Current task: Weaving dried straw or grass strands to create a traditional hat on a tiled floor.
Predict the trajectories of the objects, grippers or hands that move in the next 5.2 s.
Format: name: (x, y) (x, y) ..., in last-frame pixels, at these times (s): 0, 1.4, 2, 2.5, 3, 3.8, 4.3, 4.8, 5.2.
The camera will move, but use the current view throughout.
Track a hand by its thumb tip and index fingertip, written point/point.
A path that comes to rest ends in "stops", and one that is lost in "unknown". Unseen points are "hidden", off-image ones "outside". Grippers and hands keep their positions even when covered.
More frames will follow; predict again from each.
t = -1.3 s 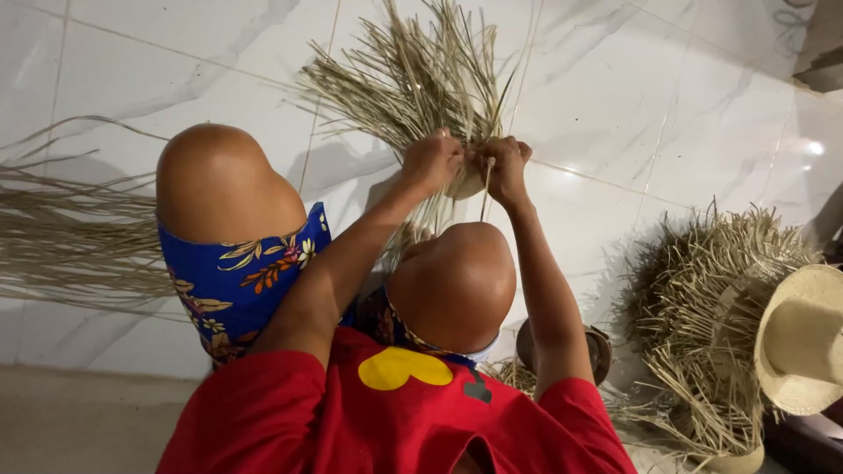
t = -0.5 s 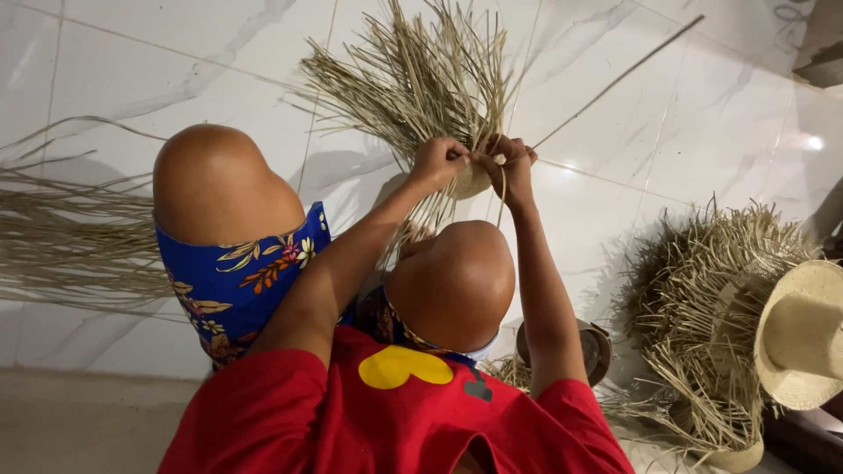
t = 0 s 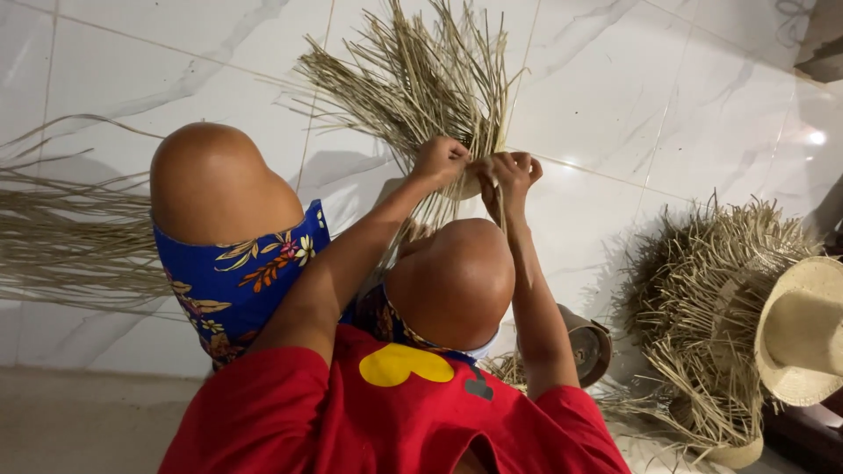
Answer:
partly woven straw hat with loose strands: (440, 116) (444, 119) (444, 120) (444, 118) (441, 118) (452, 115) (463, 114) (470, 115) (471, 116)
left hand: (465, 158)/(469, 156) (477, 165)/(476, 166) (476, 164)/(473, 167) (479, 166)/(465, 171) (477, 165)/(463, 170) (483, 161)/(480, 160) (494, 158)/(483, 162) (497, 140)/(472, 163) (469, 160)/(455, 162)
right hand: (471, 168)/(475, 169) (483, 159)/(492, 157) (486, 161)/(490, 159) (487, 165)/(486, 166) (484, 174)/(487, 177) (493, 167)/(499, 161) (495, 172)/(501, 166) (507, 166)/(499, 190) (502, 162)/(493, 175)

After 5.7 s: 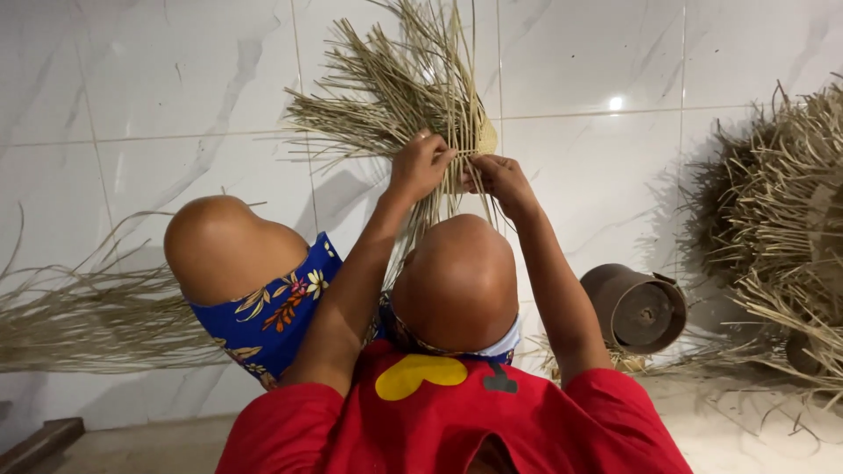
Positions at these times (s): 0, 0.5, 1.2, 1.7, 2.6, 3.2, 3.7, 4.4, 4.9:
partly woven straw hat with loose strands: (431, 115) (424, 118) (417, 118) (411, 115) (415, 117) stops
left hand: (452, 154)/(441, 155) (445, 162)/(444, 158) (440, 157)/(441, 156) (434, 152)/(442, 153) (446, 157)/(448, 151) (451, 150)/(452, 149) (454, 147)/(455, 143) (459, 155)/(459, 151) (457, 153)/(459, 146)
right hand: (476, 156)/(470, 167) (475, 155)/(468, 163) (449, 164)/(448, 152) (447, 161)/(447, 159) (450, 150)/(456, 146) (450, 170)/(453, 164) (456, 163)/(456, 160) (463, 163)/(467, 167) (462, 165)/(463, 164)

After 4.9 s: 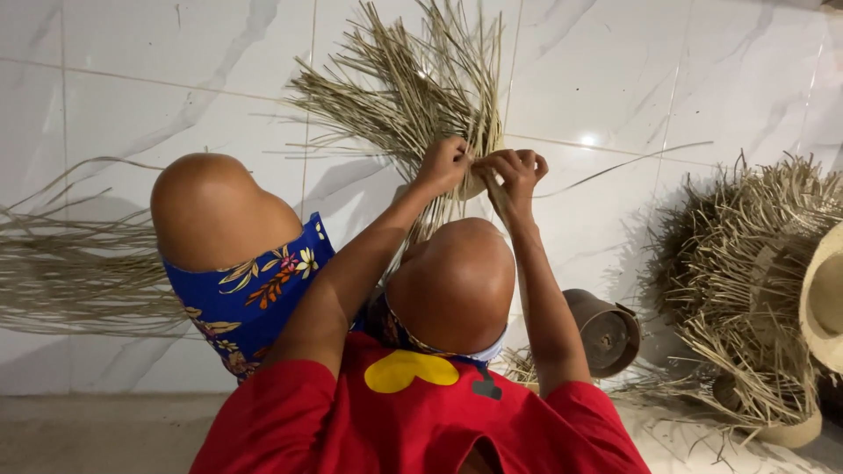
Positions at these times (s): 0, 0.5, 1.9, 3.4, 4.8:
left hand: (468, 157)/(469, 150) (471, 159)/(467, 159) (483, 160)/(468, 169) (484, 136)/(452, 138) (454, 122)/(451, 140)
right hand: (475, 168)/(476, 167) (476, 169)/(479, 169) (485, 158)/(493, 155) (492, 203)/(477, 197) (474, 160)/(472, 173)

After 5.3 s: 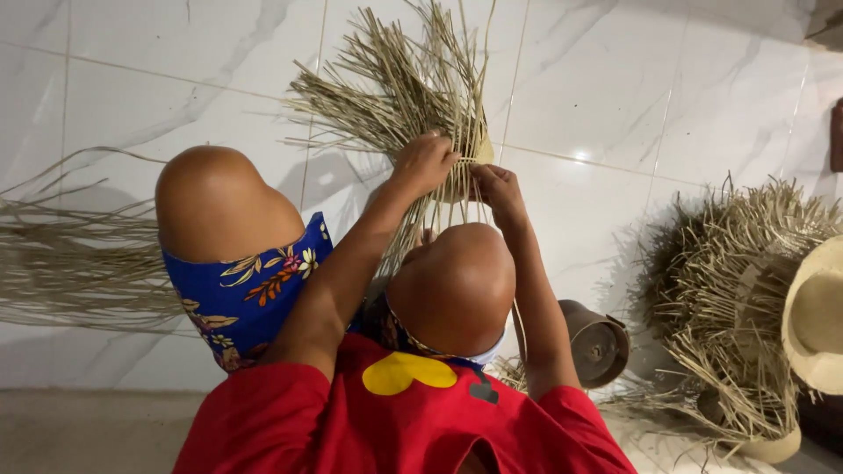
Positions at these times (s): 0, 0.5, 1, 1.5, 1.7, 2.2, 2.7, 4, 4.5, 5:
left hand: (458, 155)/(440, 165) (445, 164)/(443, 163) (441, 159)/(443, 160) (442, 155)/(445, 153) (442, 155)/(446, 158) (444, 155)/(441, 153) (449, 156)/(451, 154) (461, 162)/(461, 159) (463, 161)/(464, 160) (470, 165)/(462, 168)
right hand: (472, 168)/(470, 177) (481, 168)/(477, 173) (478, 176)/(479, 158) (459, 159)/(466, 160) (454, 166)/(459, 171) (463, 160)/(462, 154) (456, 165)/(469, 170) (462, 167)/(471, 159) (471, 155)/(481, 155) (472, 160)/(476, 162)

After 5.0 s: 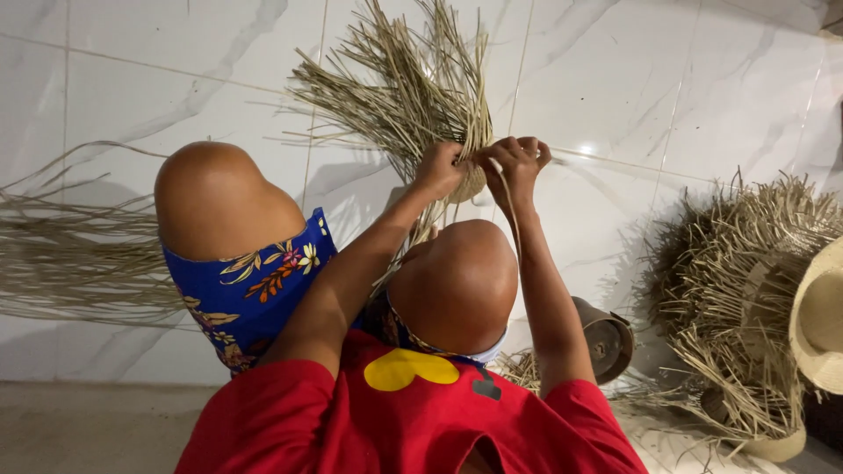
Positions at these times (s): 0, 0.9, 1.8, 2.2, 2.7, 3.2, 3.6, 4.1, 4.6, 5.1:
left hand: (472, 162)/(464, 165) (464, 158)/(456, 164) (465, 155)/(462, 161) (478, 158)/(469, 154) (467, 152)/(440, 161) (459, 156)/(449, 158) (419, 71)/(416, 71) (458, 148)/(444, 150) (446, 157)/(447, 161) (449, 157)/(450, 159)
right hand: (474, 157)/(478, 159) (471, 167)/(481, 166) (471, 176)/(475, 173) (480, 162)/(484, 158) (442, 174)/(439, 168) (476, 159)/(475, 176) (476, 162)/(468, 174) (473, 161)/(472, 174) (478, 162)/(475, 171) (459, 166)/(456, 155)

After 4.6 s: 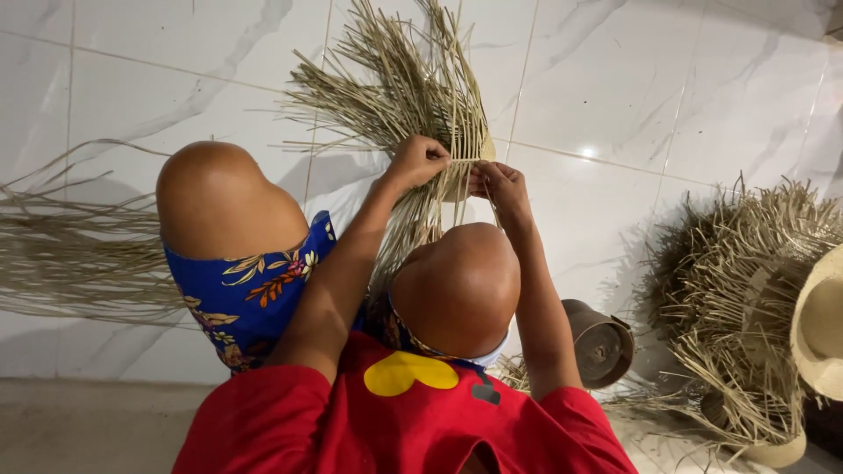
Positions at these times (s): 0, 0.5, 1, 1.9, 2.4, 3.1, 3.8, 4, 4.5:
left hand: (447, 158)/(448, 162) (449, 158)/(450, 160) (445, 155)/(448, 156) (457, 157)/(458, 153) (462, 160)/(465, 155) (462, 162)/(464, 161) (459, 161)/(459, 160) (457, 161)/(454, 166) (465, 154)/(448, 164)
right hand: (478, 163)/(475, 172) (459, 167)/(456, 157) (463, 163)/(470, 169) (462, 153)/(470, 150) (464, 156)/(472, 150) (468, 161)/(476, 160) (466, 166)/(478, 166) (469, 174)/(468, 170) (467, 173)/(471, 170)

